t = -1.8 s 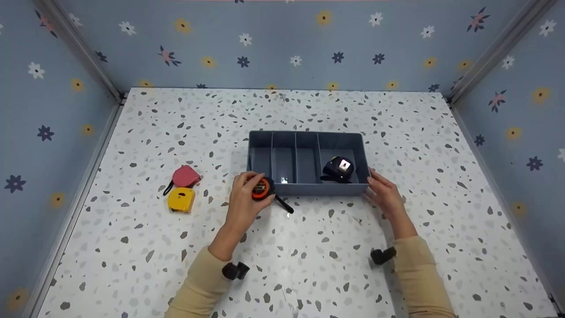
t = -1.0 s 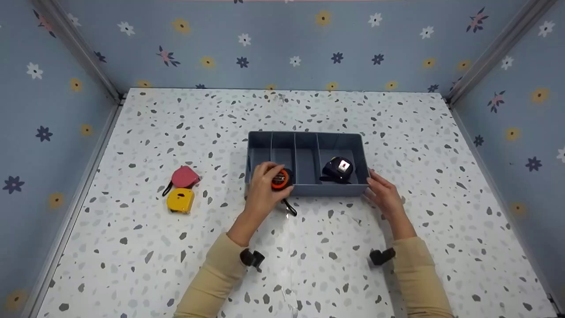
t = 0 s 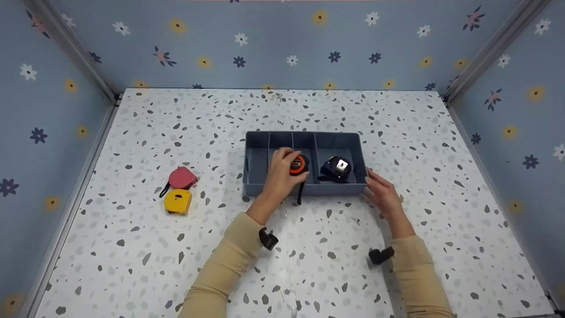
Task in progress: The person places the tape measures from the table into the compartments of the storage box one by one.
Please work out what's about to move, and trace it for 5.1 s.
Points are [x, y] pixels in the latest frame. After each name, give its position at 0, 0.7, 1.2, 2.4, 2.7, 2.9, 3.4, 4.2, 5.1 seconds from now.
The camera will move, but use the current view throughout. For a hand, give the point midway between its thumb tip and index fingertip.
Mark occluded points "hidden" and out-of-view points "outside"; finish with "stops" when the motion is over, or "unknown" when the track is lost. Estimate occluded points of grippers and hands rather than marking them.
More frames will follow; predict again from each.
orange and black tape measure: [298, 165] [303, 159] [308, 155] [309, 158] [309, 159] [309, 161] [309, 163] [310, 168] [309, 171]
left hand: [298, 159] [304, 153] [307, 149] [306, 152] [306, 153] [306, 155] [305, 158] [303, 166] [305, 161]

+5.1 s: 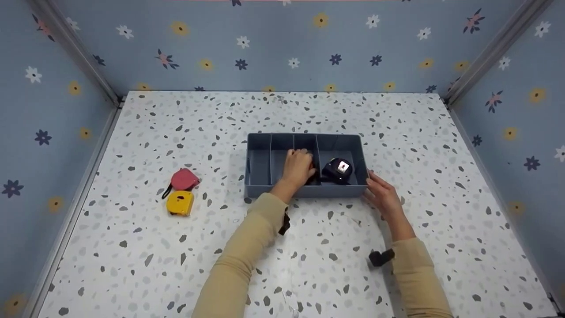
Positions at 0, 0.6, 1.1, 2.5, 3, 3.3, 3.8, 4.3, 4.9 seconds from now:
left hand: [306, 163] [302, 152] [289, 152] [235, 146] [220, 153] [211, 158] [196, 164] [188, 170] [185, 171]

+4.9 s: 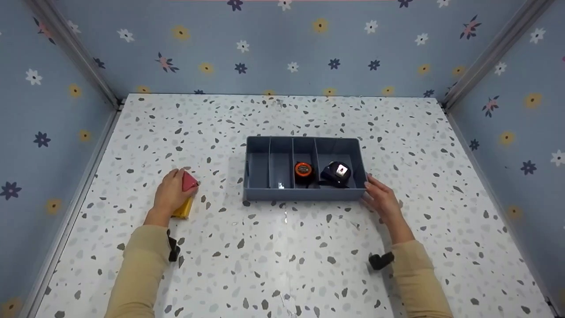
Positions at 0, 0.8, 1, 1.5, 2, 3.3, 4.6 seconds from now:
pink tape measure: [187, 181] [188, 181] [188, 180] [195, 175] [206, 175] [241, 172] [273, 164]
left hand: [183, 174] [183, 174] [183, 172] [191, 167] [202, 167] [238, 164] [270, 157]

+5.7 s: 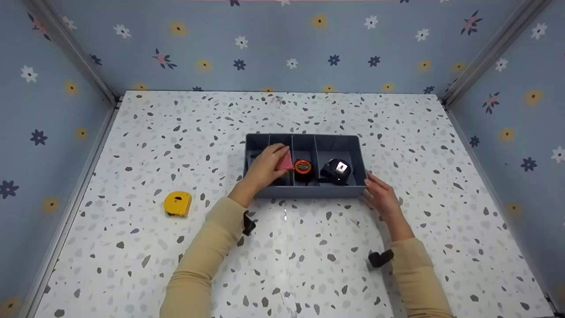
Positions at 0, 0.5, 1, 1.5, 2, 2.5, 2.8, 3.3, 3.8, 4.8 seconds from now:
pink tape measure: [283, 160] [283, 161] [282, 163] [282, 165] [283, 167] [285, 169] [285, 171] [285, 172] [280, 172] [280, 172]
left hand: [282, 154] [281, 155] [281, 158] [282, 161] [283, 164] [280, 166] [279, 168] [278, 168] [280, 158] [261, 153]

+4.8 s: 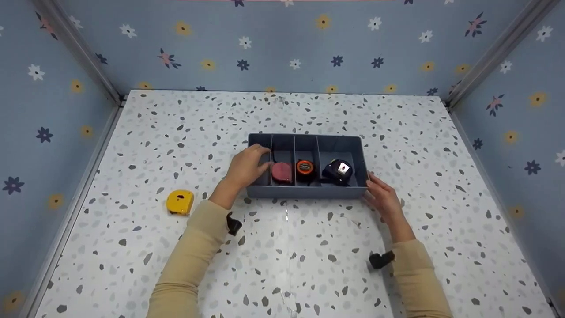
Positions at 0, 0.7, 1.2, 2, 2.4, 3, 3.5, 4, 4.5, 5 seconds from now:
yellow tape measure: [180, 202] [180, 202] [180, 202] [180, 202] [180, 202] [180, 202] [185, 199] [186, 198] [190, 194] [198, 190]
left hand: [263, 153] [235, 159] [218, 169] [193, 181] [185, 186] [180, 192] [179, 192] [180, 192] [185, 187] [193, 183]

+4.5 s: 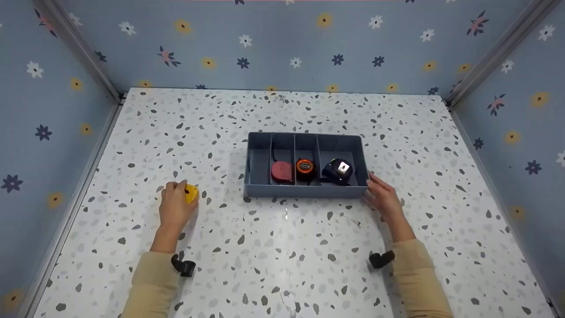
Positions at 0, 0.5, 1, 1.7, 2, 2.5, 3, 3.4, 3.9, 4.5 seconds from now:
yellow tape measure: [189, 193] [197, 189] [206, 185] [222, 180] [227, 177] [239, 170] [249, 164] [255, 162] [260, 163] [263, 165]
left hand: [185, 185] [193, 182] [202, 178] [218, 173] [224, 169] [236, 162] [245, 158] [252, 156] [257, 158] [260, 162]

